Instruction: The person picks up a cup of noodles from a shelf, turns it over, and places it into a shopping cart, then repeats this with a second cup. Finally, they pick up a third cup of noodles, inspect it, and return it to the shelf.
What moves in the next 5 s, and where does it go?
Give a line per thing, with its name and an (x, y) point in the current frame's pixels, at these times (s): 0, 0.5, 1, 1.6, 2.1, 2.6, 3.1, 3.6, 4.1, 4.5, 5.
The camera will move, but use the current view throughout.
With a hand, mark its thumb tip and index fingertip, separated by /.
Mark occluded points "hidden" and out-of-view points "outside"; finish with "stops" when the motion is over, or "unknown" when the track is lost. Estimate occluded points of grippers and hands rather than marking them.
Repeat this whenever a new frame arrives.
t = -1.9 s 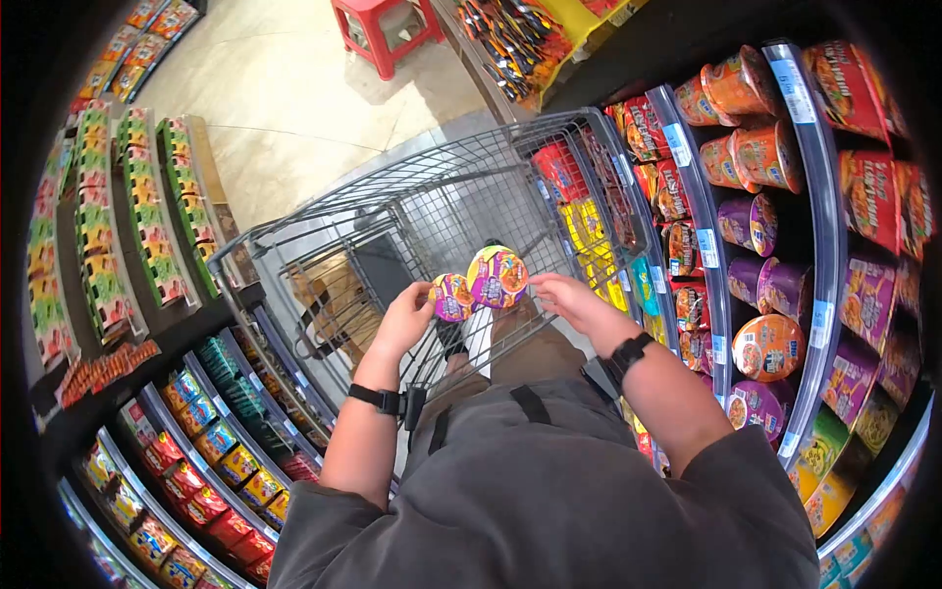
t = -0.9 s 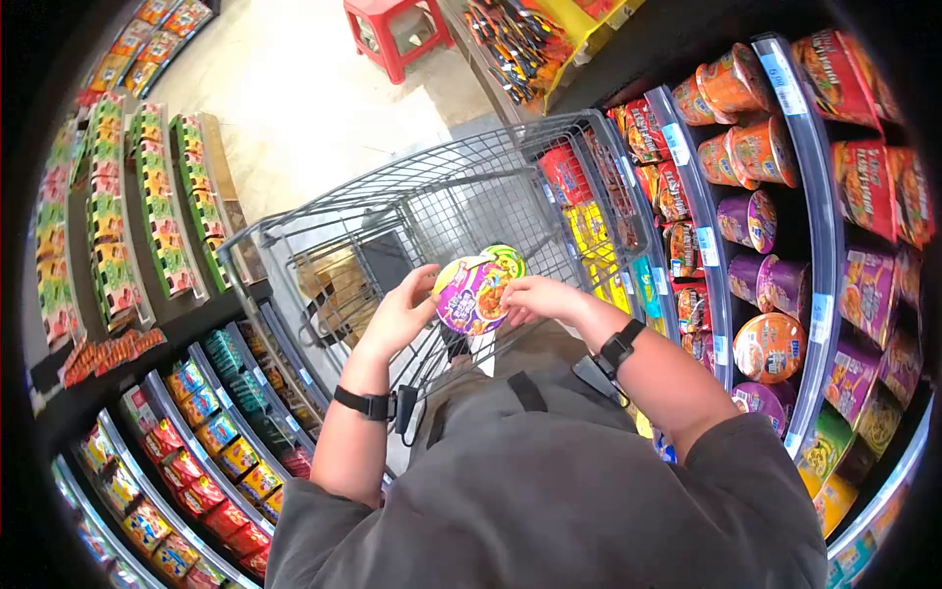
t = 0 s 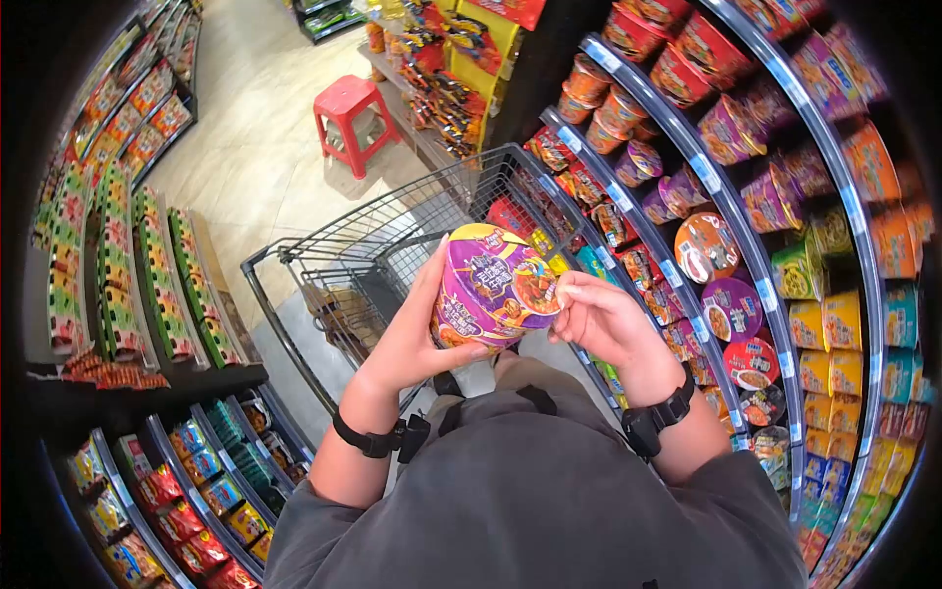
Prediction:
purple noodle cup: (493, 287) (652, 271) (775, 275) (793, 200) (774, 124) (756, 114) stops
left hand: (488, 355)/(448, 244) (651, 329)/(601, 210) (761, 324)/(756, 244) (785, 248)/(768, 169) (770, 156)/(751, 92) (759, 137)/(736, 78) (756, 139)/(737, 81) (722, 154)/(725, 106) (673, 252)/(680, 200) (609, 274)/(607, 216) (294, 341)/(260, 304)
right hand: (575, 285)/(566, 302) (719, 332)/(696, 320) (795, 359)/(786, 301) (828, 302)/(811, 238) (816, 207)/(803, 158) (805, 186)/(795, 144) (811, 191)/(804, 153) (821, 286)/(801, 253) (777, 351)/(765, 328) (758, 360)/(739, 338) (609, 344)/(578, 325)

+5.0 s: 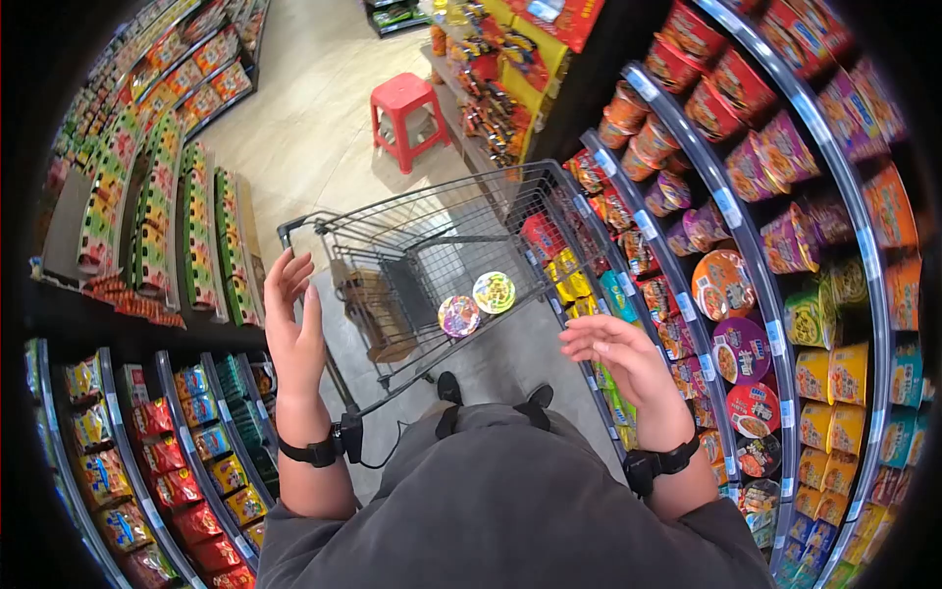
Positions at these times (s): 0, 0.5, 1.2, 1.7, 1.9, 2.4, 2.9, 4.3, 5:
green and yellow noodle cup: (495, 292) (495, 292) (495, 292) (495, 295) (498, 292) (479, 263) (448, 274) (783, 369) (832, 324)
left hand: (312, 289)/(289, 251) (298, 283)/(283, 253) (450, 273)/(446, 267) (485, 296)/(482, 295) (485, 288)/(486, 284) (451, 259)/(452, 236) (425, 299)/(426, 232) (765, 412)/(786, 320) (819, 365)/(833, 299)
right hand: (599, 346)/(573, 324) (530, 308)/(511, 299) (515, 267)/(511, 277) (504, 303)/(503, 310) (513, 302)/(513, 307) (494, 256)/(504, 267) (491, 260)/(509, 278) (777, 443)/(791, 396) (830, 419)/(847, 372)

